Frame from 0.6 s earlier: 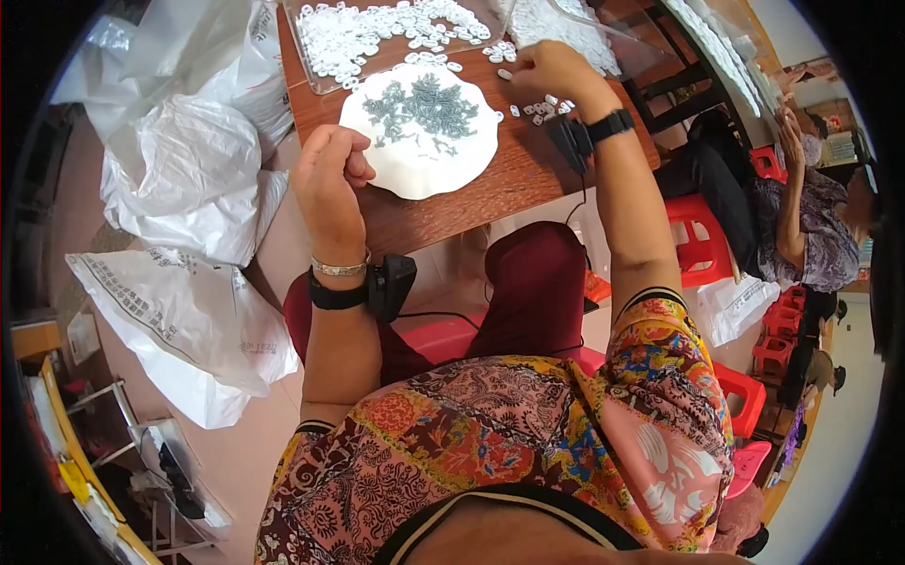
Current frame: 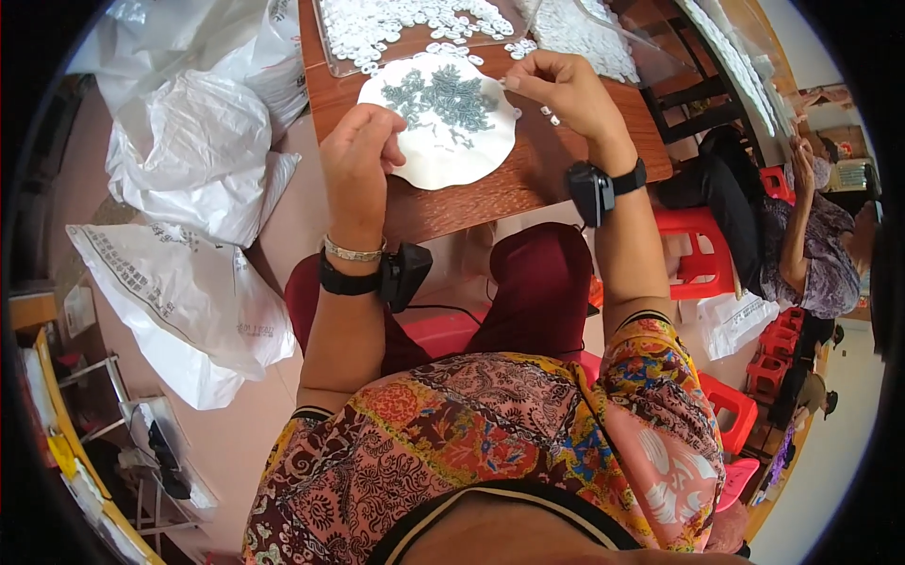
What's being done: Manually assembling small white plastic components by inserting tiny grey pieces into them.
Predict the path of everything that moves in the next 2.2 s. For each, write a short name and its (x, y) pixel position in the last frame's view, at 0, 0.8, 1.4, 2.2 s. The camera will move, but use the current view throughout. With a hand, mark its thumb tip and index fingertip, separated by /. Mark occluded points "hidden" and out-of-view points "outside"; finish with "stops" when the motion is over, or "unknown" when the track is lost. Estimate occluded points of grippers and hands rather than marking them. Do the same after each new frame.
small white plastic component: (502, 82) (406, 126) (419, 129) (407, 124)
left hand: (380, 116)/(401, 130) (388, 119)/(408, 145) (400, 119)/(427, 148) (402, 124)/(415, 139)
right hand: (508, 83)/(512, 88) (417, 126)/(404, 119) (433, 129)/(438, 126) (430, 132)/(429, 115)

